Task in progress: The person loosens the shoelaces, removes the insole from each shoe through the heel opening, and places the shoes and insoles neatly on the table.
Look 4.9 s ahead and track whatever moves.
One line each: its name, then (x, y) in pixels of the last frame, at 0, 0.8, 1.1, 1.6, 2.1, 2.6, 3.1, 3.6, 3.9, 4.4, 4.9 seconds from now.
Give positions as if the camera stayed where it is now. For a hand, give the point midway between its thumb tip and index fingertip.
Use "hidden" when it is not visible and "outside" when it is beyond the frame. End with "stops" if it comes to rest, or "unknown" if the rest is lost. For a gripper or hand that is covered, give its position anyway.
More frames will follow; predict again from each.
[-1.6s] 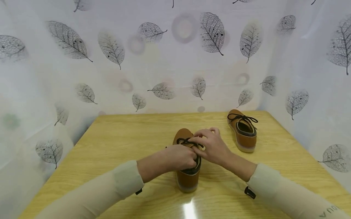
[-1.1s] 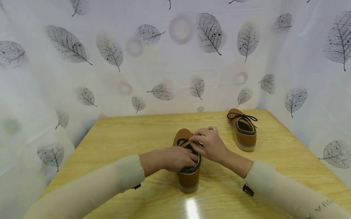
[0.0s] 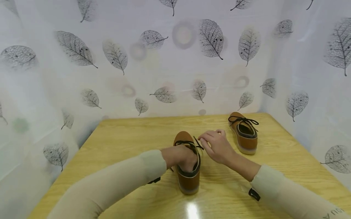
tan insole: hidden hidden hidden hidden hidden hidden (188, 166) (188, 165) (188, 164) (187, 157) (183, 150)
left hand: (189, 170) (187, 170) (187, 173) (185, 173) (185, 170) (187, 172) (188, 164) (183, 161) (183, 160) (183, 155) (180, 147)
right hand: (199, 141) (199, 141) (199, 141) (192, 150) stops

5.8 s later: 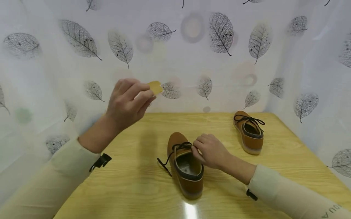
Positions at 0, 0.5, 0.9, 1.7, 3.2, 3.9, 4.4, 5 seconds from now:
brown leather shoe with black laces: (186, 165) (187, 165) (186, 165) (187, 165) (209, 140) (221, 130) stops
brown leather shoe with black laces: (249, 132) (249, 132) (249, 132) (249, 132) (249, 132) (249, 132) (249, 132) (251, 121)
tan insole: (155, 88) (131, 131) (131, 131) (129, 133) (108, 128) (107, 131) stops
left hand: (152, 95) (128, 149) (123, 151) (111, 151) (109, 147) (114, 148) (125, 148) (127, 148)
right hand: (193, 149) (194, 149) (194, 149) (195, 149) (221, 129) (239, 119) (254, 128) (259, 116)

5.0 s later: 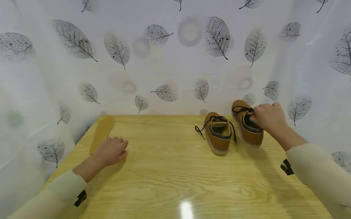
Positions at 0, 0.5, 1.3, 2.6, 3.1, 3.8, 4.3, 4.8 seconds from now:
brown leather shoe with black laces: (218, 133) (218, 133) (218, 133) (218, 133) (216, 129) (250, 125) (252, 128) (252, 128)
brown leather shoe with black laces: (248, 123) (213, 132) (187, 160) stops
left hand: (123, 152) (140, 151) (178, 151) (175, 157) (175, 154) (169, 153) (168, 157) (168, 148)
right hand: (255, 119) (218, 121) (190, 151) (200, 151) (220, 137) (248, 129) (212, 147) (202, 146)

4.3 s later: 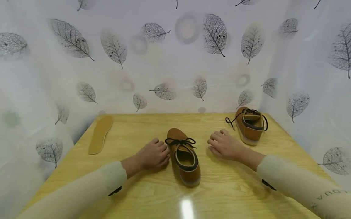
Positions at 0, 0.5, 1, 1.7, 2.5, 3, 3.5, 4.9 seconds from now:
left hand: (167, 155) (166, 147) (168, 145) (167, 146) (162, 145) (164, 147) (160, 145) (158, 144)
right hand: (210, 145) (200, 144) (196, 146) (195, 148) (210, 145) (207, 142) (220, 139) (227, 142)

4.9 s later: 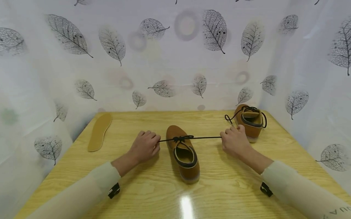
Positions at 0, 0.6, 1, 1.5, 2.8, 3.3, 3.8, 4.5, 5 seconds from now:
left hand: (158, 142) (155, 142) (151, 143) (145, 143) (126, 147) (125, 147) (124, 146) (114, 147) (130, 147)
right hand: (226, 139) (230, 140) (231, 140) (232, 140) (233, 140) (234, 139) (235, 139) (243, 138) (227, 136)

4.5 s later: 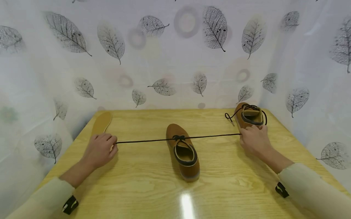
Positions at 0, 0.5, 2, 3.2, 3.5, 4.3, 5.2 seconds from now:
left hand: (114, 146) (130, 146) (175, 139) (164, 142) (158, 144) (147, 145) (119, 148)
right hand: (244, 136) (227, 134) (186, 140) (199, 139) (203, 139) (214, 138) (239, 139)

